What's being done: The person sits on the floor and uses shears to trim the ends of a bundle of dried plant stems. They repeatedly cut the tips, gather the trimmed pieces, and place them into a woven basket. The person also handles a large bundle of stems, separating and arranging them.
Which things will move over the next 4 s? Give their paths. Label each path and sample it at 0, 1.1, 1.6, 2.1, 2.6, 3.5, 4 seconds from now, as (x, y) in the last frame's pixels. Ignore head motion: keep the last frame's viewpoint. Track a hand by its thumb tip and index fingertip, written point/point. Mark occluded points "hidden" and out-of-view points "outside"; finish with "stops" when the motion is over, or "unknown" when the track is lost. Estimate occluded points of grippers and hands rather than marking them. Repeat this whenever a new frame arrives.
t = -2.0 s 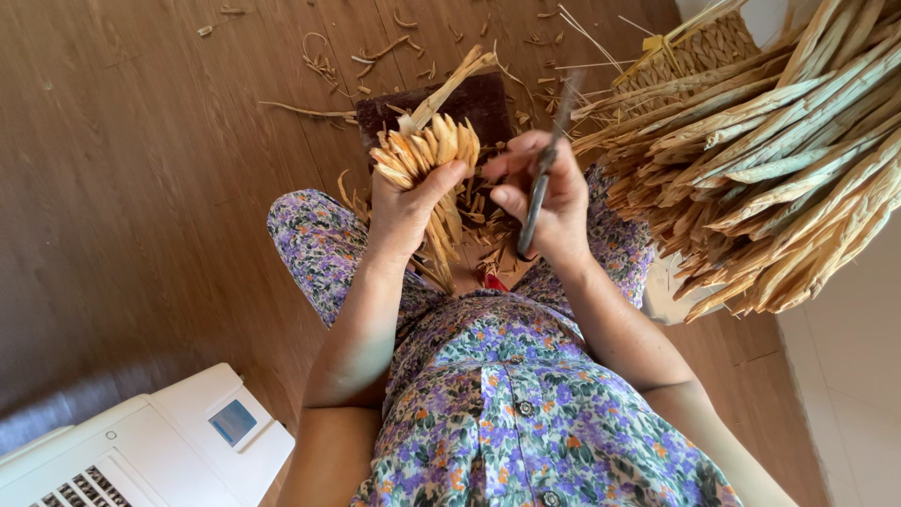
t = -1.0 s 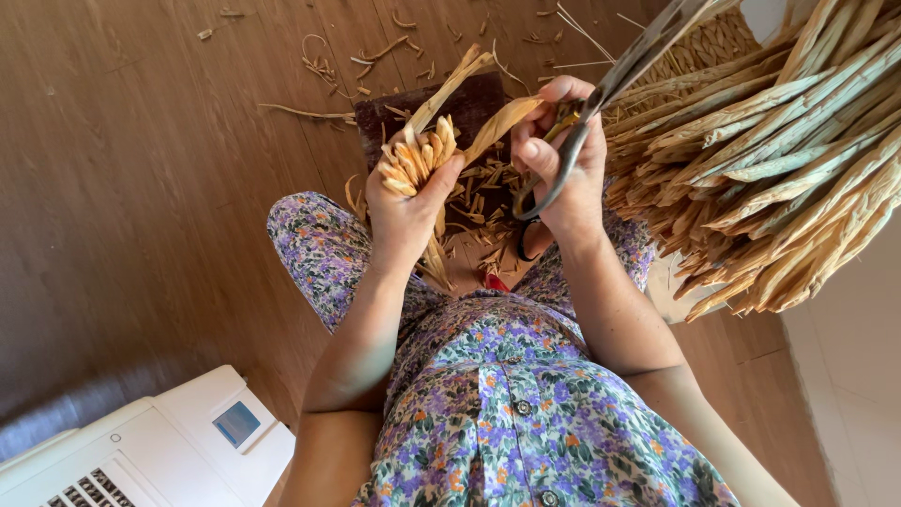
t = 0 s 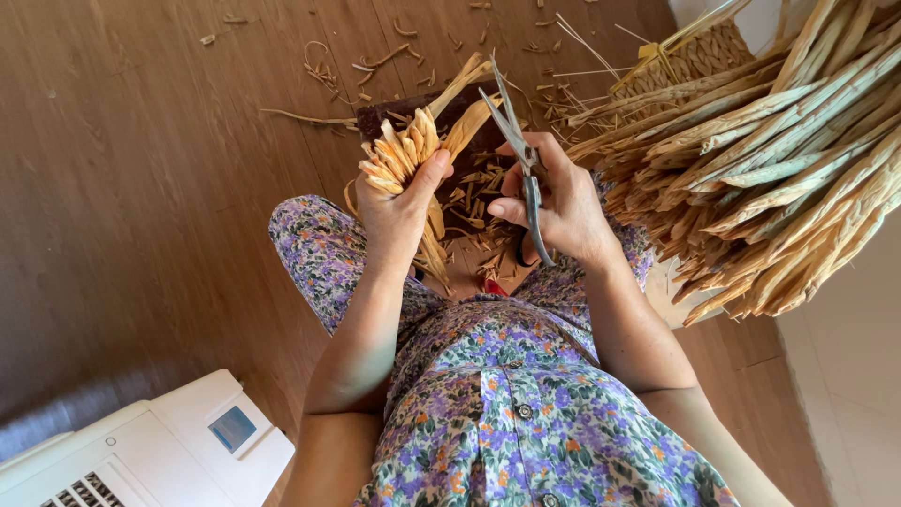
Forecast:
metal shears: (528, 166) (573, 139) (551, 149) (520, 216) (520, 209) (522, 193) (522, 200)
small bundle of dried stems: (410, 172) (457, 192) (421, 177) (416, 180) (402, 148) (429, 166) (422, 187)
left hand: (439, 155)/(434, 142) (497, 205)/(482, 170) (453, 167)/(455, 156) (448, 169)/(447, 155) (409, 90)/(409, 99) (440, 125)/(413, 119) (431, 148)/(423, 156)
right hand: (488, 210)/(510, 149) (508, 169)/(532, 130) (522, 154)/(517, 139) (492, 198)/(497, 196) (495, 188)/(499, 183) (500, 175)/(503, 172) (500, 181)/(503, 176)

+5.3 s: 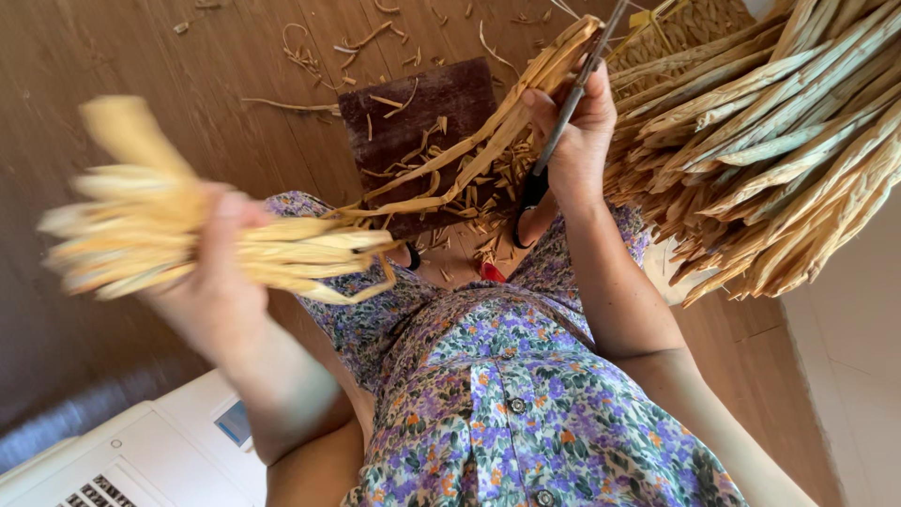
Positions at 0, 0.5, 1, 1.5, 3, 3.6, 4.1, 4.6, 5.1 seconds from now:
metal shears: (576, 96) (535, 115) (543, 114) (582, 119) (492, 163) (489, 159) (492, 164) (499, 159) (553, 169)
small bundle of dried stems: (211, 239) (421, 154) (424, 168) (432, 167) (411, 154) (419, 158) (421, 155) (432, 162) (443, 168)
few loose dried stems: (486, 141) (487, 131) (496, 131) (477, 119) hidden hidden hidden hidden hidden
left hand: (224, 196)/(169, 181) (473, 149)/(462, 117) (459, 164)/(454, 120) (474, 163)/(467, 142) (441, 149)/(421, 117) (451, 152)/(433, 122) (453, 152)/(431, 119) (464, 161)/(451, 130) (473, 168)/(462, 136)
right hand: (529, 95)/(559, 84) (480, 153)/(499, 124) (488, 146)/(508, 111) (492, 158)/(537, 116) (458, 213)/(491, 128) (454, 215)/(481, 125) (461, 199)/(472, 148) (461, 197)/(484, 134) (497, 170)/(527, 138)

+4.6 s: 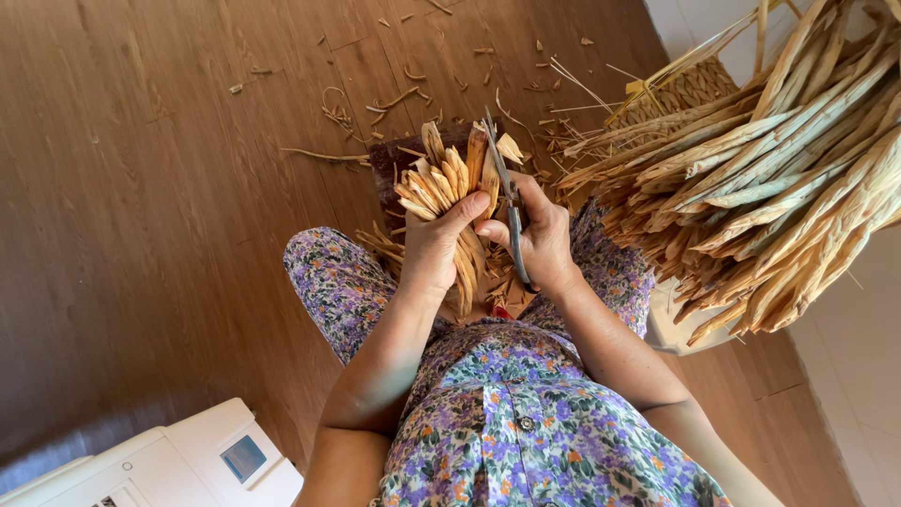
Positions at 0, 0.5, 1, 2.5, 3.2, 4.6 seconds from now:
metal shears: (510, 197) (557, 206) (562, 188) (563, 157) (500, 209) (515, 196)
small bundle of dried stems: (450, 197) (459, 202) (466, 204) (460, 208) (421, 198) (453, 204)
left hand: (479, 196)/(468, 171) (486, 203)/(478, 176) (501, 215)/(494, 189) (498, 215)/(485, 185) (448, 192)/(433, 166) (483, 202)/(475, 176)
right hand: (475, 229)/(497, 175) (508, 206)/(534, 178) (509, 201)/(531, 170) (500, 191)/(530, 148) (469, 253)/(488, 193) (487, 225)/(491, 200)

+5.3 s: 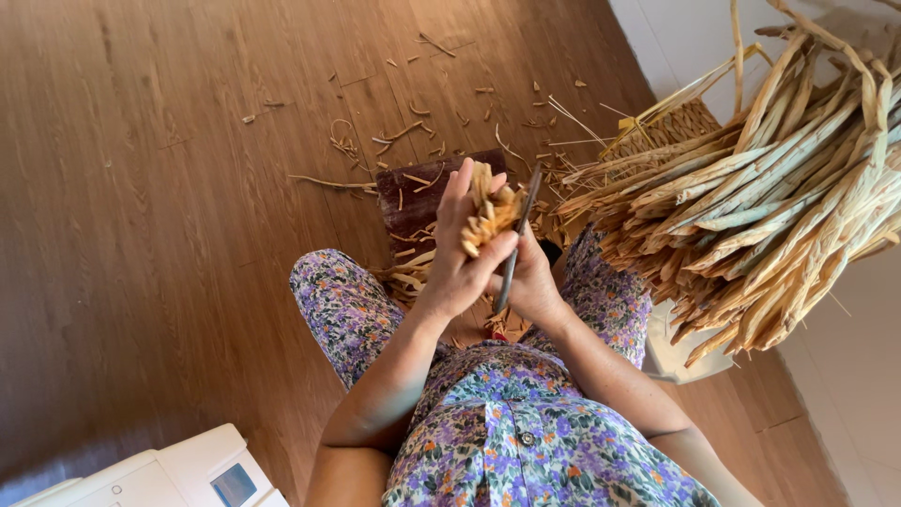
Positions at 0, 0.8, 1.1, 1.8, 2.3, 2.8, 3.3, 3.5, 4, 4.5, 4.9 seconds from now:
metal shears: (518, 237) (596, 191) (587, 235) (595, 281) (601, 314) (583, 279) (571, 253) (562, 256) (544, 261) stops
small bundle of dried stems: (481, 228) (525, 210) (526, 224) (472, 221) (448, 214) (373, 213) (237, 185) (280, 186) (388, 205) (387, 215) (379, 223)
left hand: (513, 237)/(484, 173) (503, 266)/(506, 270) (498, 269)/(534, 231) (374, 153)/(383, 146) (309, 146)/(314, 137) (253, 123)/(279, 117) (248, 122)/(262, 122) (311, 136)/(309, 161) (415, 187)/(420, 195) (419, 199)/(424, 201) (410, 192)/(418, 198)
right hand: (472, 271)/(492, 213) (524, 210)/(542, 190) (522, 228)/(538, 204) (538, 261)/(582, 236) (570, 276)/(607, 242) (532, 277)/(542, 248) (547, 264)/(554, 239) (542, 269)/(551, 240) (529, 290)/(545, 249) (526, 293)/(538, 251) (527, 291)/(536, 252)

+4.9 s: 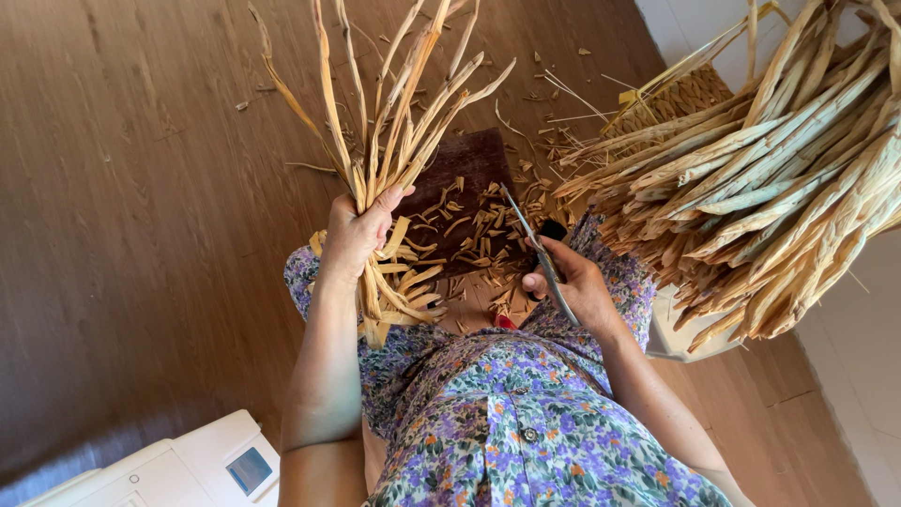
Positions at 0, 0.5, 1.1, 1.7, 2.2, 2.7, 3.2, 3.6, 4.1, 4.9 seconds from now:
metal shears: (539, 252) (539, 243) (542, 236) (555, 230) (575, 210) (591, 215) (542, 214) (567, 205) (580, 217) (513, 216)
small bundle of dried stems: (369, 218) (372, 222) (391, 226) (383, 229) (384, 234) (375, 237) (381, 246) (372, 244) (349, 247) (354, 261)
left hand: (398, 186)/(409, 190) (402, 195)/(399, 209) (420, 218)/(415, 227) (412, 229)/(419, 219) (414, 238)/(412, 239) (402, 240)/(395, 248) (406, 253)/(406, 242) (402, 251)/(400, 250) (360, 250)/(383, 239) (357, 281)/(392, 274)
right hand: (525, 281)/(535, 240) (524, 278)/(531, 230) (525, 270)/(532, 216) (538, 277)/(543, 215) (553, 250)/(559, 195) (575, 247)/(564, 214) (552, 239)/(526, 228) (569, 230)/(545, 221) (582, 220)/(555, 220) (511, 247)/(491, 218)

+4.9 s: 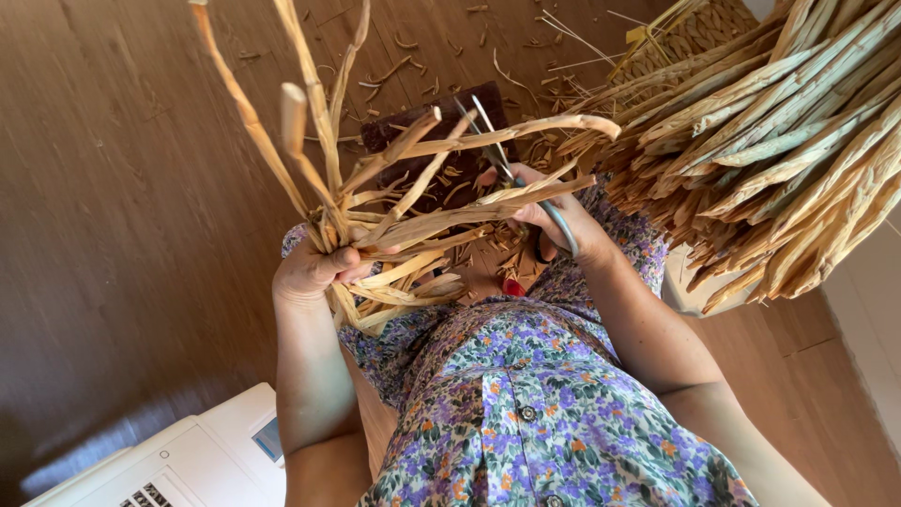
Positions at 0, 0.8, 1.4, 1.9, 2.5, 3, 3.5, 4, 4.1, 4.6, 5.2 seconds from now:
metal shears: (510, 177) (529, 165) (592, 175) (567, 176) (515, 205) (515, 213) (536, 201) (523, 206) (520, 201) (599, 161) (556, 179)
small bundle of dried stems: (342, 237) (340, 235) (342, 221) (346, 219) (348, 211) (342, 201) (339, 205) (327, 211) (329, 209) (351, 212) (387, 216)
left hand: (346, 258)/(384, 247) (347, 241)/(358, 242) (351, 219)/(357, 220) (359, 214)/(371, 214) (358, 199)/(381, 194) (368, 188)/(382, 191) (363, 192)/(377, 194) (331, 197)/(350, 195) (332, 198)/(354, 199) (373, 208)/(384, 204) (412, 210)/(411, 219)
right hand: (507, 213)/(486, 181) (512, 208)/(516, 173) (567, 202)/(564, 172) (542, 208)/(545, 180) (499, 240)/(500, 205) (496, 243)/(502, 205) (513, 226)/(517, 197) (517, 223)/(509, 215) (513, 215)/(503, 209) (570, 175)/(578, 151) (529, 216)/(539, 167)

